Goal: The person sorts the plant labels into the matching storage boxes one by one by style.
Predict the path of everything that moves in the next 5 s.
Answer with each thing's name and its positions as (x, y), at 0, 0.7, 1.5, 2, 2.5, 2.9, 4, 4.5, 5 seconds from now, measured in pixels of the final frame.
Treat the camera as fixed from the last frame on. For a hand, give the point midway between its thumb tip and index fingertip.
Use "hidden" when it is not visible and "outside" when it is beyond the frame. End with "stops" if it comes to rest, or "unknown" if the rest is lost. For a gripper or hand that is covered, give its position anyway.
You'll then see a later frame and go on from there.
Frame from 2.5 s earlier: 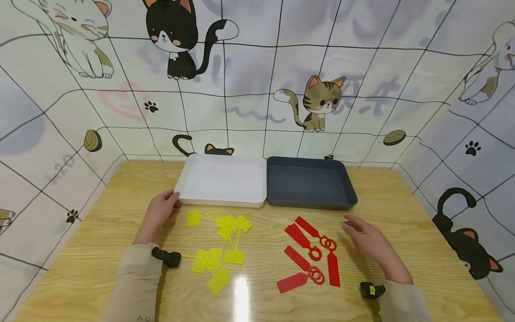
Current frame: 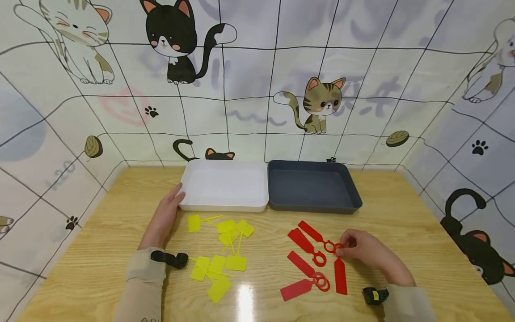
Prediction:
red ring-ended plant label: (340, 270) (342, 262) (333, 234) (335, 209) (339, 188) (341, 196) (335, 191) (331, 189) (330, 187)
right hand: (342, 249) (344, 241) (353, 224) (356, 200) (364, 186) (362, 192) (347, 196) (342, 197) (336, 199)

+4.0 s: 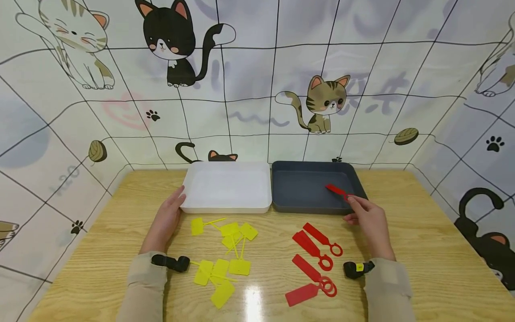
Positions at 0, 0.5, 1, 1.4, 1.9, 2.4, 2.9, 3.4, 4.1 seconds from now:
right hand: (353, 197) (347, 198) (341, 201) (340, 202) (342, 197) (332, 207) (312, 228) (303, 240) (302, 238)

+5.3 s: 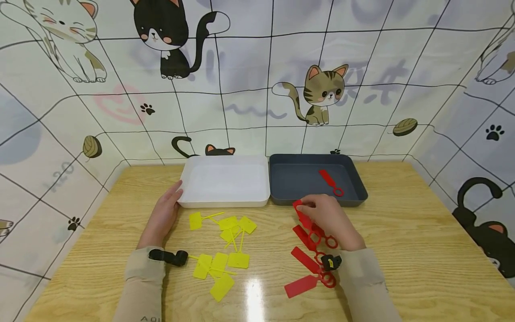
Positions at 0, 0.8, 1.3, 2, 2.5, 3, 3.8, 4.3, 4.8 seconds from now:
red ring-ended plant label: (307, 222) (315, 203) (330, 186) (336, 182) (333, 184) (331, 183) (328, 184) stops
right hand: (301, 206) (316, 190) (345, 181) (357, 184) (348, 186) (341, 188) (337, 190) (338, 187) (320, 200)

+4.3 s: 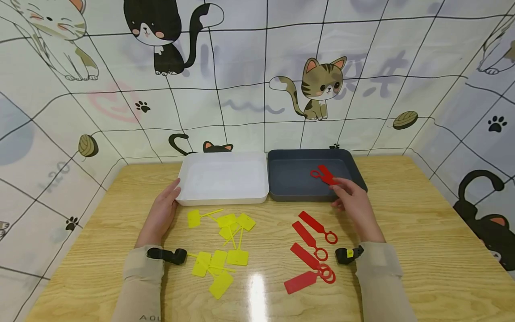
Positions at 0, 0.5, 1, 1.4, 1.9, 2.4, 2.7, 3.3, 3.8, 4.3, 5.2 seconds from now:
red ring-ended plant label: (318, 227) (318, 227) (318, 227) (317, 228) (319, 228) (318, 227) (321, 224) (322, 225) (314, 223) (310, 210) (312, 178)
right hand: (337, 183) (319, 197) (318, 220) (321, 229) (322, 231) (322, 230) (324, 228) (323, 227) (323, 230) (322, 222) (325, 193)

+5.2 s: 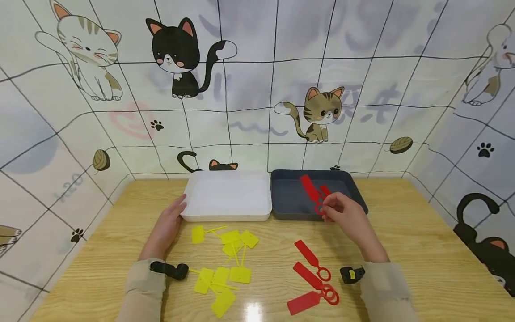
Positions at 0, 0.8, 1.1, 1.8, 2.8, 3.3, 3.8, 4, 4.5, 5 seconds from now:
right hand: (326, 208) (332, 193) (330, 197) (328, 201) (327, 207) (326, 206) (328, 201) (327, 200) (312, 222) (305, 240)

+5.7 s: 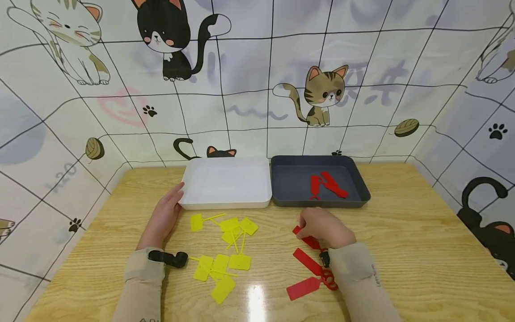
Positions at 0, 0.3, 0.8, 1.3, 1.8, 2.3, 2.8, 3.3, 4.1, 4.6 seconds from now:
red ring-ended plant label: (311, 241) (310, 237) (308, 233) (308, 233) (308, 234) (308, 233) (313, 225) (309, 215) (299, 205) (304, 194)
right hand: (304, 234) (301, 231) (302, 230) (301, 230) (300, 230) (297, 226) (300, 216) (306, 198) (307, 191) (318, 181)

